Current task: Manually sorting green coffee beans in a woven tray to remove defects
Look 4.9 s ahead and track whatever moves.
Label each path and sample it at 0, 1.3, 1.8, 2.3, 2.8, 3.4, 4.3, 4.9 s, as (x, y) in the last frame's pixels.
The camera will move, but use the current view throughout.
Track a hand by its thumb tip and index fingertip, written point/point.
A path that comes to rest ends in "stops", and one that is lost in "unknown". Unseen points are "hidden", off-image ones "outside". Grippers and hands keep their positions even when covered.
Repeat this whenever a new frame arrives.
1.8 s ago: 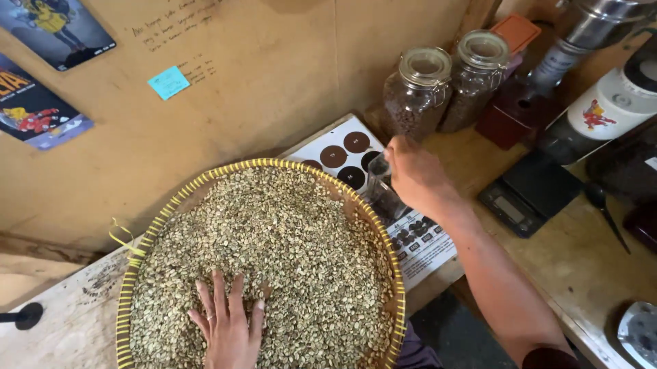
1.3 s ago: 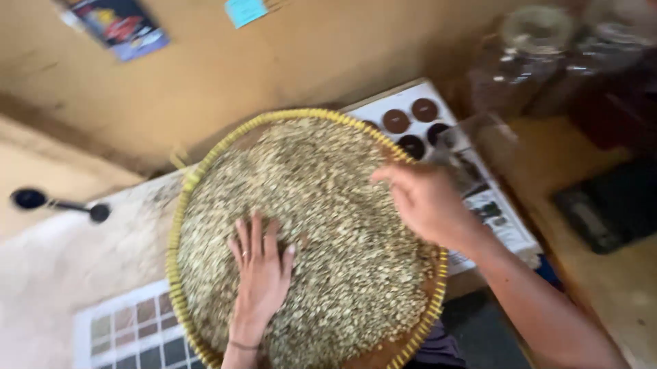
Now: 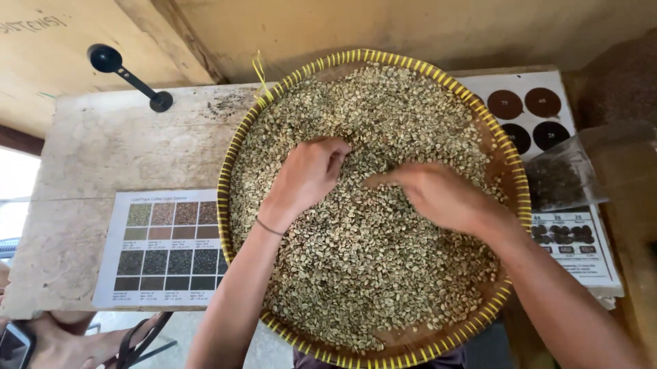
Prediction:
left hand: (340, 161)/(353, 157) (360, 185)/(361, 185) (358, 184)/(357, 183) (370, 187)/(370, 184) (375, 188)/(374, 186) (361, 160)/(360, 164) (359, 173)/(362, 170) (366, 185)/(370, 185)
right hand: (401, 197)/(373, 190) (383, 176)/(378, 170) (378, 177)/(374, 176) (391, 179)/(392, 174) (396, 175)/(389, 172) (386, 183)/(385, 180) (388, 194)/(380, 191) (400, 182)/(391, 179)

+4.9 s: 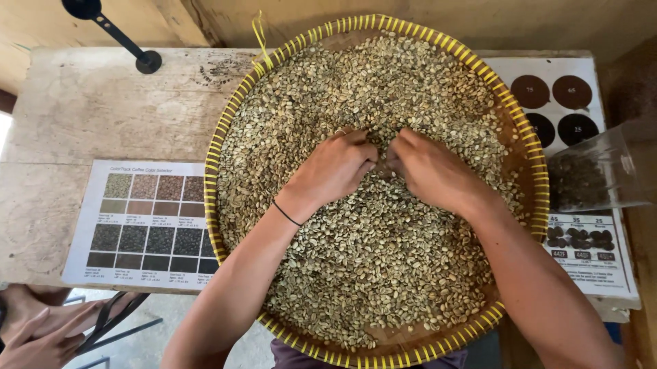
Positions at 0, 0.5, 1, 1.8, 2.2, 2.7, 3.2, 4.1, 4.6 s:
small bunch of dark defective coffee beans: hidden hidden hidden hidden (356, 166) (354, 166) (352, 168) (339, 145) (345, 160)
left hand: (369, 169)/(373, 169) (370, 168)/(369, 168) (350, 161)/(360, 151) (359, 160)/(369, 159) (367, 175)/(374, 171) (361, 180)/(363, 179) (358, 177)/(358, 176) (345, 122)/(354, 132) (345, 143)/(360, 150)
right hand: (407, 169)/(397, 165) (397, 176)/(394, 177) (408, 171)/(396, 167) (400, 133)/(399, 129) (410, 122)/(410, 143) (380, 151)/(372, 146) (386, 165)/(389, 159) (402, 135)/(404, 162) (373, 199)/(368, 191)

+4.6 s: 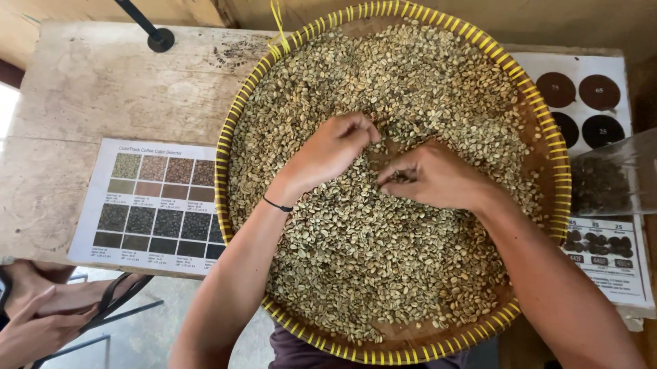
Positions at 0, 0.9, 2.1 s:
small bunch of dark defective coffee beans: (362, 151) (371, 178) (370, 174)
left hand: (363, 134)/(378, 141) (381, 189)/(381, 185) (375, 185)/(381, 186)
right hand: (389, 193)/(383, 184) (415, 164)/(410, 166) (414, 145)/(397, 158)

